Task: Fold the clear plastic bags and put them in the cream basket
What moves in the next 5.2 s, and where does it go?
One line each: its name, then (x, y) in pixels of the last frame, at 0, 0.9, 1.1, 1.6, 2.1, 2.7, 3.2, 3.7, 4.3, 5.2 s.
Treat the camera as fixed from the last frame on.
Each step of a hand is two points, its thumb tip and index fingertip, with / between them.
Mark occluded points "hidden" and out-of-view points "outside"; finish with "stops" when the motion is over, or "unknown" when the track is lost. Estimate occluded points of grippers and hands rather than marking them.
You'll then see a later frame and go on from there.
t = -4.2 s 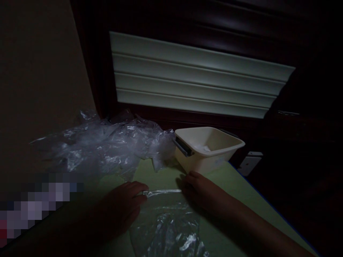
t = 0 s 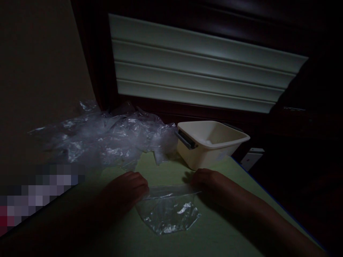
clear plastic bag: (169, 208) (161, 208) (159, 209) (154, 208) (162, 205) (160, 206) (159, 209) (156, 207) (157, 202) (155, 208)
left hand: (140, 188)/(144, 198) (128, 211)/(146, 209) (126, 217)/(146, 209) (130, 216)/(144, 207) (128, 209)/(143, 204) (131, 205)/(136, 213) (137, 203)/(141, 201) (133, 197)/(137, 201) (131, 198)/(139, 190) (131, 199)/(133, 209)
right hand: (199, 188)/(189, 191) (165, 256)/(155, 195) (164, 254)/(155, 193) (154, 242)/(152, 183) (188, 233)/(180, 192) (174, 201)/(170, 181) (176, 195)/(174, 197) (170, 201)/(167, 191) (175, 204)/(168, 196) (167, 211)/(164, 187)

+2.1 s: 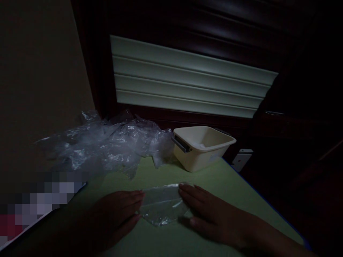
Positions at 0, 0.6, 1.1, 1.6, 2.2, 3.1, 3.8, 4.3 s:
left hand: (133, 208)/(146, 204) (136, 205)/(140, 212) (141, 203)/(144, 201) (137, 198)/(140, 202) (135, 200)/(141, 192) (135, 200)/(137, 209) (124, 224)/(149, 212) (122, 237)/(142, 215)
right hand: (187, 225)/(179, 192) (174, 200)/(169, 182) (175, 194)/(173, 196) (170, 200)/(167, 191) (174, 202)/(168, 196) (168, 208)/(164, 187) outside/(145, 209) outside/(147, 209)

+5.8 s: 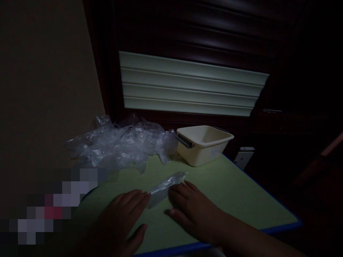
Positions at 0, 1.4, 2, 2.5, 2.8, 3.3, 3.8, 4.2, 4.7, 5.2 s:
clear plastic bag: (162, 188) (170, 192) (169, 188) (169, 186) (171, 186) (170, 189) (169, 189) (172, 190) (174, 190) (173, 186)
left hand: (136, 218)/(152, 200) (159, 203)/(171, 206) (165, 195)/(169, 205) (161, 200)/(168, 205) (160, 197)/(165, 201) (158, 194)/(165, 184) (157, 195)/(165, 193) (163, 203)/(170, 208) (164, 204)/(172, 208) (162, 207)/(173, 193)
right hand: (169, 213)/(166, 202) (182, 203)/(172, 202) (182, 201)/(175, 200) (176, 200)/(172, 205) (176, 198)/(175, 203) (176, 198)/(174, 187) (175, 204)/(171, 206) (175, 217)/(173, 205) (179, 213)/(172, 199) (180, 197)/(175, 203)

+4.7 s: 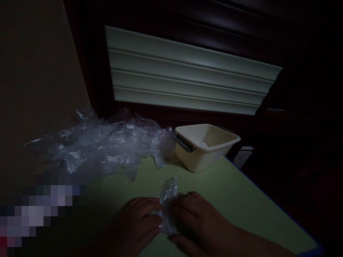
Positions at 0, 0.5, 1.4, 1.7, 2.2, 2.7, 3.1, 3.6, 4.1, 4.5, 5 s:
clear plastic bag: (168, 206) (168, 201) (163, 203) (162, 204) (160, 216) (159, 214) (159, 216) (161, 214) (162, 210) (157, 215) (159, 212)
left hand: (155, 224)/(166, 230) (154, 228)/(168, 212) (152, 217)/(156, 222) (150, 215)/(156, 214) (146, 218)/(155, 210) (144, 219)/(154, 221) (141, 227)/(151, 232) (141, 220)/(157, 214) (144, 215)/(155, 208) (145, 208)/(156, 200) (145, 224)/(160, 220)
right hand: (174, 241)/(166, 219) (177, 219)/(170, 226) (175, 215)/(167, 223) (171, 221)/(172, 212) (172, 217)/(172, 220) (169, 226)/(160, 227) (179, 229)/(160, 224) (180, 231)/(165, 221) (172, 215)/(166, 213) (174, 222)/(162, 221) (168, 222)/(162, 222)

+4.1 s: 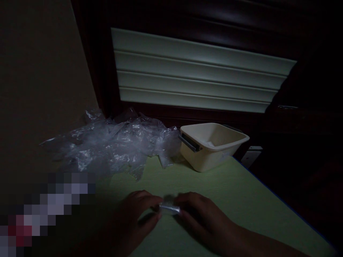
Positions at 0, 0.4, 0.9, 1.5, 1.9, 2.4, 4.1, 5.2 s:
clear plastic bag: (169, 208) (165, 212) (166, 210) (169, 210) (167, 214) (169, 208) (211, 141) (202, 147)
left hand: (151, 213)/(162, 206) (152, 205)/(163, 198) (152, 221)/(167, 217) (161, 209)/(169, 216) (160, 212)/(160, 204) (151, 208)/(159, 197) unknown
right hand: (179, 214)/(173, 211) (181, 220)/(169, 219) (175, 220)/(169, 220) (179, 217)/(173, 221) (169, 214)/(161, 202) (166, 203)/(166, 201) (208, 138)/(207, 136) (205, 147)/(203, 145)

